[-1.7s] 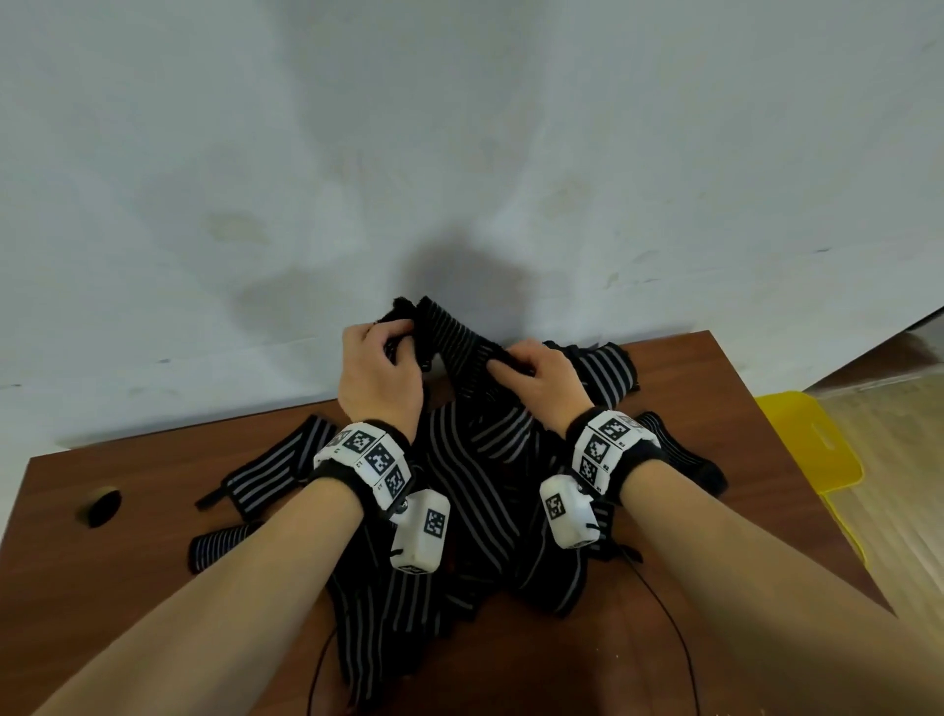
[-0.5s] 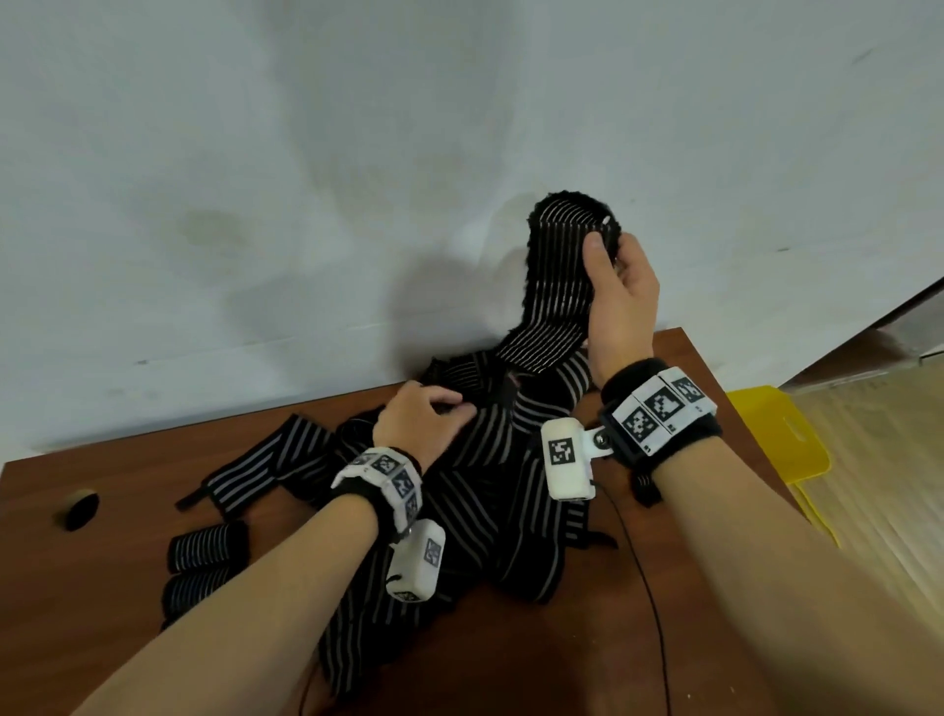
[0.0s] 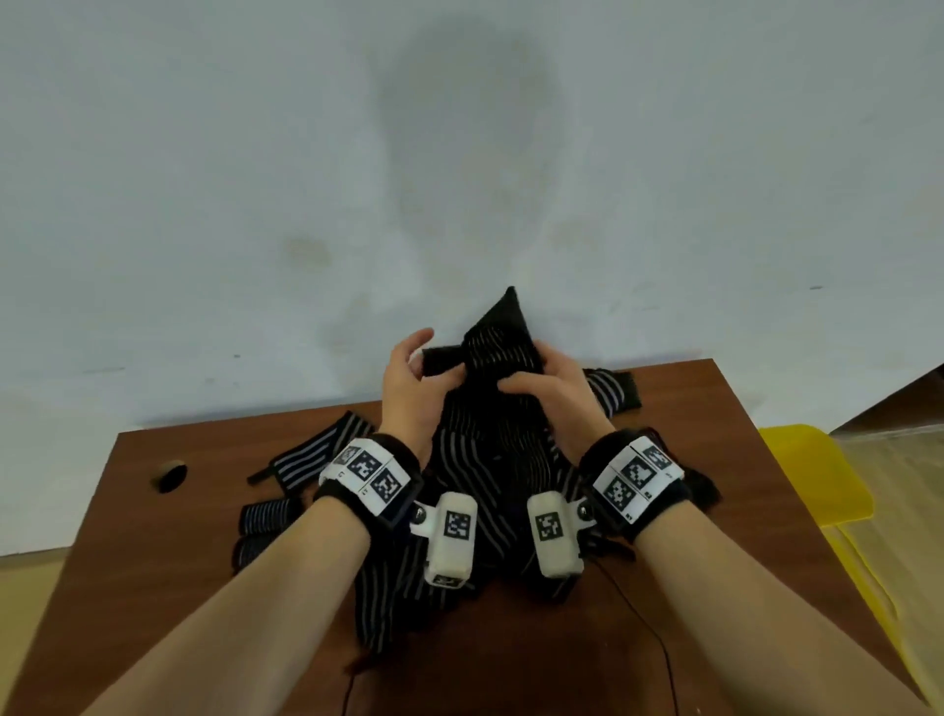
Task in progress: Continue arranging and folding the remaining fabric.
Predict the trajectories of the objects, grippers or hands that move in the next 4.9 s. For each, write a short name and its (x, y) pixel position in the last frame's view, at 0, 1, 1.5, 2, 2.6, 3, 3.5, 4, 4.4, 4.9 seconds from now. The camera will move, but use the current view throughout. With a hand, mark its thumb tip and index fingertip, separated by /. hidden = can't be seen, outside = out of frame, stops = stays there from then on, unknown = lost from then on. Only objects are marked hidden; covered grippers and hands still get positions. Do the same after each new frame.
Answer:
black pinstriped elastic wrap: (496, 347) (444, 451) (426, 470) (400, 456) (388, 471) (362, 458) (358, 466) (441, 521) (448, 544) (466, 515)
left hand: (460, 373)/(439, 333) (432, 425)/(421, 425) (415, 441)/(434, 446) (386, 447)/(375, 410) (376, 420)/(390, 418) (320, 382)/(337, 377) (309, 391)/(307, 387) (421, 504)/(439, 527) (409, 484)/(434, 535) (365, 467)/(383, 493)
right hand: (496, 380)/(497, 356) (461, 462)/(490, 421) (446, 476)/(436, 438) (469, 467)/(452, 451) (411, 529)/(441, 544) (421, 536)/(457, 541) (435, 528)/(471, 535) (470, 483)/(489, 495) (469, 474)/(487, 496) (521, 482)/(533, 507)

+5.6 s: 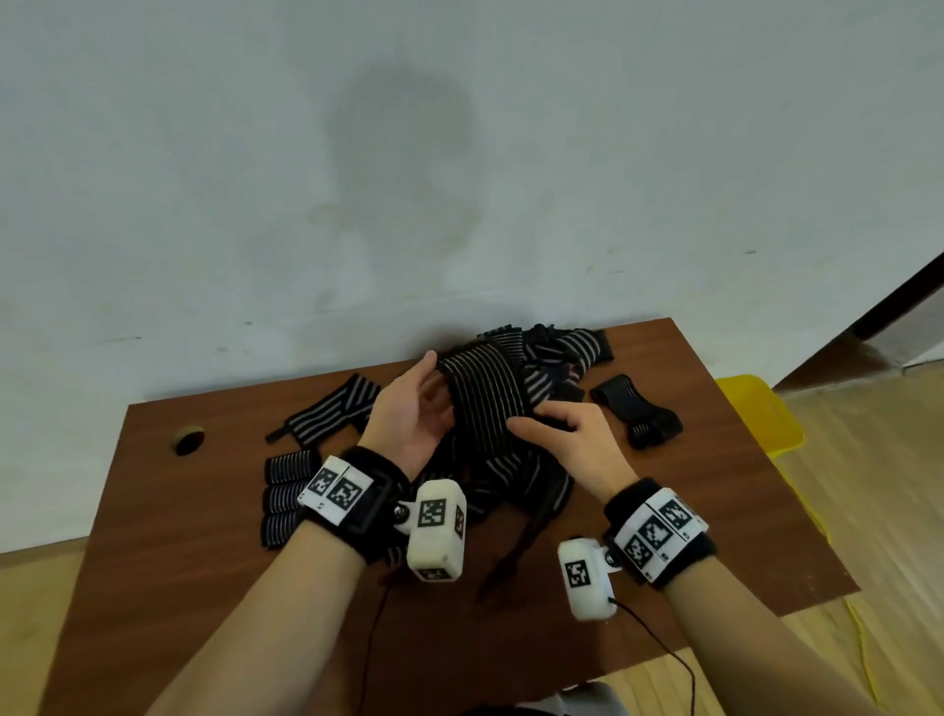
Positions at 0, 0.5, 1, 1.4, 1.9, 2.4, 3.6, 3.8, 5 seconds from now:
black pinstriped elastic wrap: (484, 391) (506, 418) (520, 413) (525, 404) (500, 416) (451, 405) (467, 429) (470, 428) (454, 369)
left hand: (441, 359)/(465, 359) (497, 401)/(507, 382) (501, 395)/(514, 390) (507, 404)/(521, 413) (494, 413)/(502, 418) (435, 373)/(436, 359) (457, 393)/(465, 375) (456, 389)/(462, 373) (426, 336)/(431, 321)
right hand: (509, 418)/(542, 447) (539, 368)/(549, 408) (536, 388)/(556, 361) (516, 412)/(522, 373) (523, 406)/(512, 372) (500, 424)/(498, 414) (484, 398)/(486, 384) (485, 396)/(486, 385) (462, 405)/(463, 377)

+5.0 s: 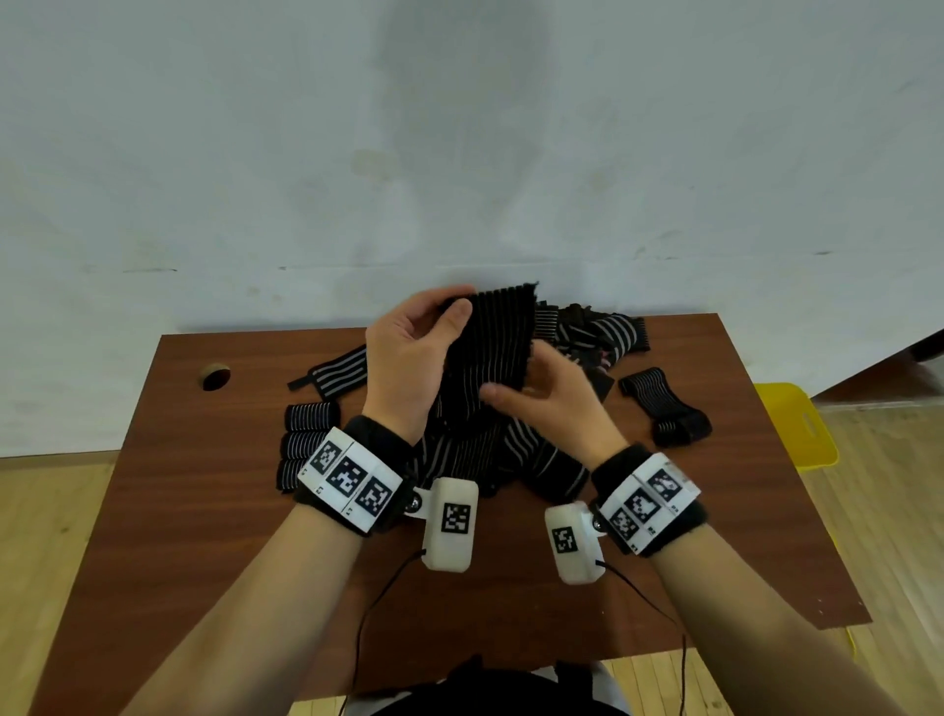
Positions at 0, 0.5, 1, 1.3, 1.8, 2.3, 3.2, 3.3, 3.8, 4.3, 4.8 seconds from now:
black pinstriped elastic wrap: (487, 347) (495, 376) (486, 360) (512, 364) (514, 395) (510, 409) (486, 428) (483, 428) (480, 432) (492, 434) (490, 438)
left hand: (462, 309)/(470, 294) (468, 327)/(498, 344) (473, 324)/(482, 301) (495, 359)/(509, 334) (499, 373)/(516, 376) (494, 383)/(512, 382) (468, 390)/(477, 394) (465, 393)/(475, 390) (467, 388)/(480, 396) (479, 406)/(483, 387) (468, 392)/(488, 408)
right hand: (489, 386)/(494, 356) (501, 384)/(490, 363) (486, 437)/(479, 418) (554, 337)/(543, 320) (536, 371)/(538, 369) (535, 394)/(531, 371) (508, 404)/(499, 391) (505, 400)/(495, 387) (498, 408)/(496, 389) (514, 414)/(506, 405) (513, 421)/(507, 402)

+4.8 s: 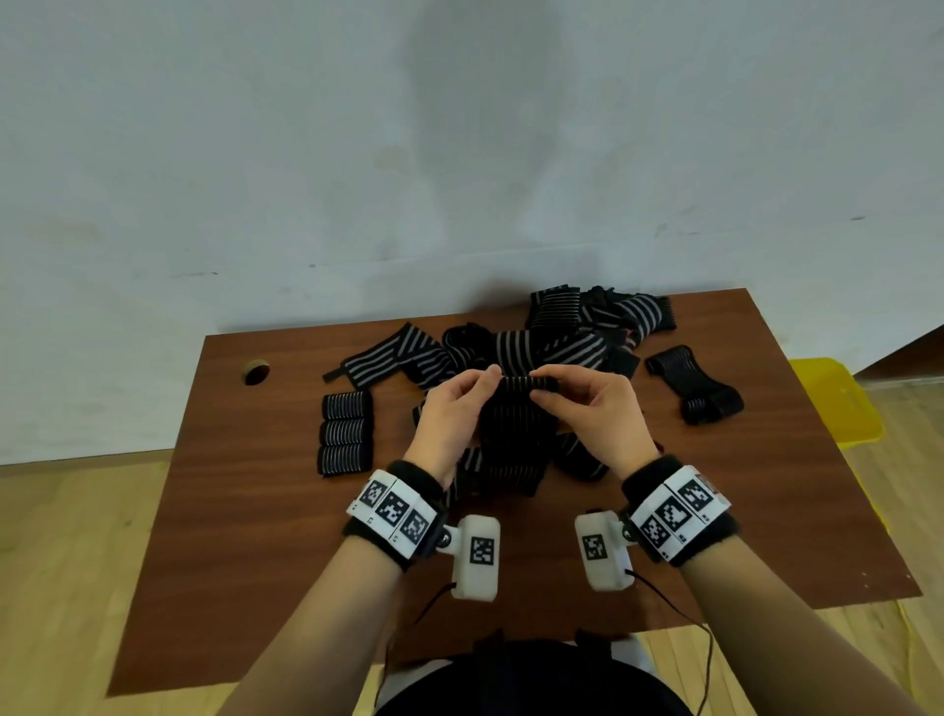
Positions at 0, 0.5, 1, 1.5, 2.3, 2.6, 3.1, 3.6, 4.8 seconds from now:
black pinstriped elastic wrap: (516, 410) (514, 410) (509, 404) (512, 389) (518, 387) (511, 393) (505, 388) (513, 376) (503, 388)
left hand: (493, 367)/(513, 382) (496, 383)/(508, 373) (489, 367)/(506, 384) (491, 371)/(501, 352) (492, 361)/(504, 349) (490, 357)/(501, 345) (478, 341)/(485, 326) (498, 362)/(508, 343) (489, 368)/(499, 366)
right hand: (538, 394)/(531, 375) (533, 381)/(521, 378) (526, 394)/(525, 372) (535, 370)/(523, 362) (516, 413)/(517, 397) (522, 407)/(509, 399) (504, 442)/(505, 418) (529, 362)/(521, 346) (515, 385)/(510, 356)

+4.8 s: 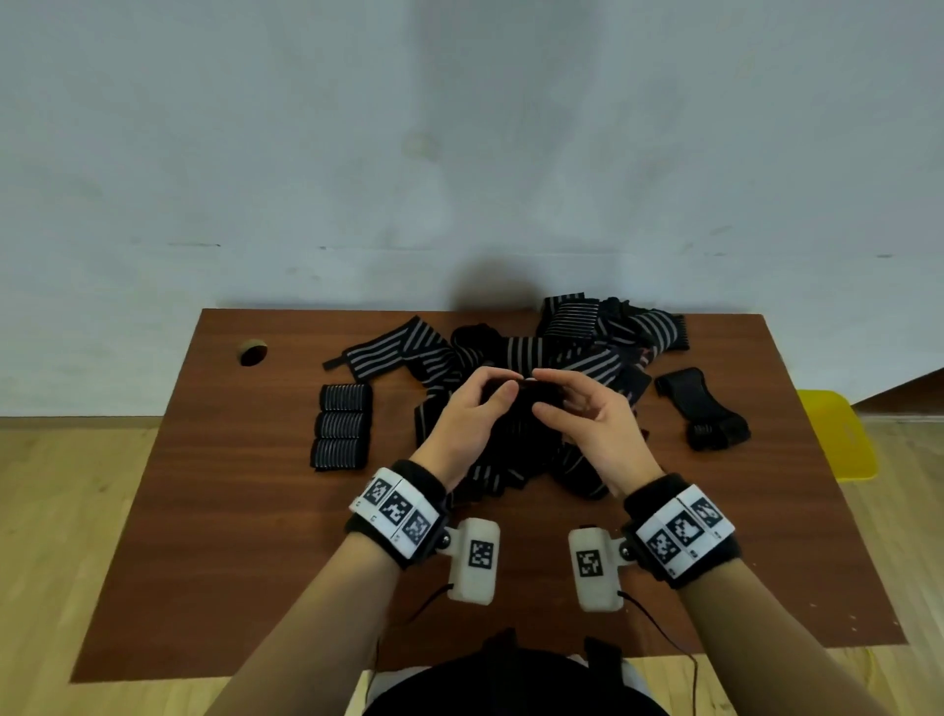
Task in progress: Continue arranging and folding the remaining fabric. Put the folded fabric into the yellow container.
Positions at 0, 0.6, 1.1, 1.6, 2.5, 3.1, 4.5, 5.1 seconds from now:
black pinstriped elastic wrap: (525, 404) (529, 424) (523, 415) (513, 419) (524, 430) (533, 430) (430, 478) (351, 491)
left hand: (512, 382)/(522, 380) (522, 379)/(529, 402) (503, 379)/(505, 370) (494, 388)/(495, 369) (510, 394)/(519, 398) (520, 413)/(531, 422) (412, 479)/(416, 481) (331, 488)/(324, 490)
right hand: (539, 404)/(535, 372) (542, 426)/(537, 394) (522, 449)/(526, 434) (524, 453)/(521, 437) (545, 426)/(538, 394) (539, 438)/(544, 408) (438, 486)/(433, 476) (366, 489)/(375, 485)

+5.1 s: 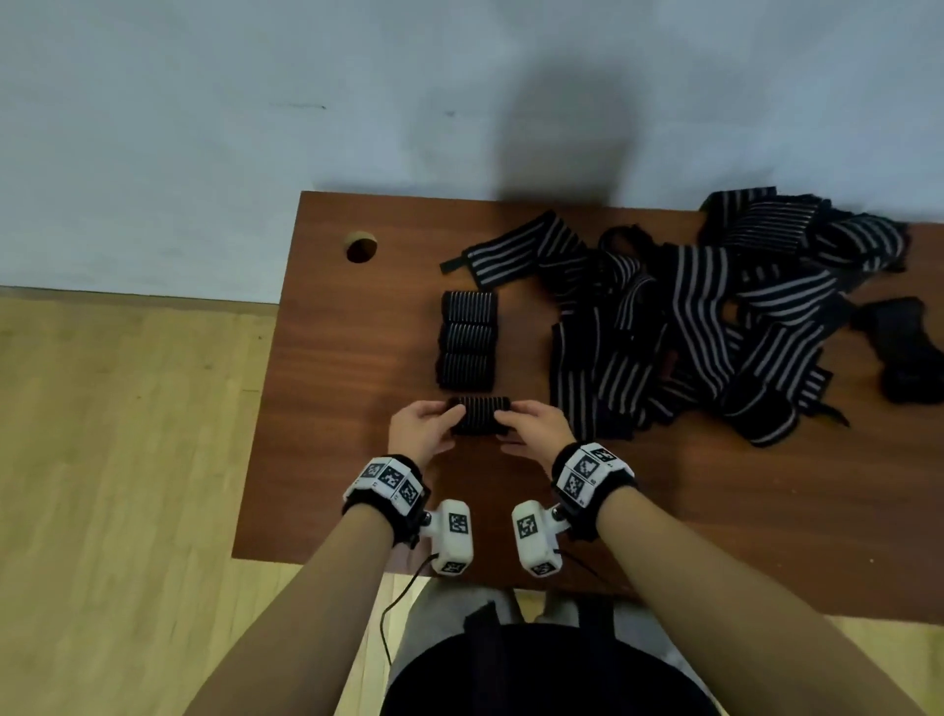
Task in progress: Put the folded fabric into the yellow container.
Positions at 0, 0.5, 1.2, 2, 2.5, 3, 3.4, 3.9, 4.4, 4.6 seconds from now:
black pinstriped elastic wrap: (478, 415) (463, 401) stops
black pinstriped elastic wrap: (904, 348) (904, 348) (904, 348) outside outside (896, 302) (696, 291) (679, 254) (800, 260) (761, 302)
black wrap with thin white stripes: (769, 224) (769, 224) (769, 224) (769, 224) (769, 224) (769, 224) (760, 228) (864, 215) (875, 193) (835, 227)
left hand: (459, 409)/(448, 409) (433, 402)/(431, 393) (665, 317)/(680, 316) (812, 250)/(833, 241) (940, 333)/(918, 288) (913, 361)/(885, 341) (690, 310)/(736, 289) (696, 256)/(697, 243) (826, 209)/(817, 218) (819, 278)/(797, 261)
right hand: (495, 415)/(500, 408) (482, 415)/(494, 403) (713, 368)/(707, 364) (888, 382)/outside outside outside/(934, 234) (764, 247)/(788, 195) (895, 221)/(893, 209) (913, 177)/(896, 179) (879, 210)/(863, 215)

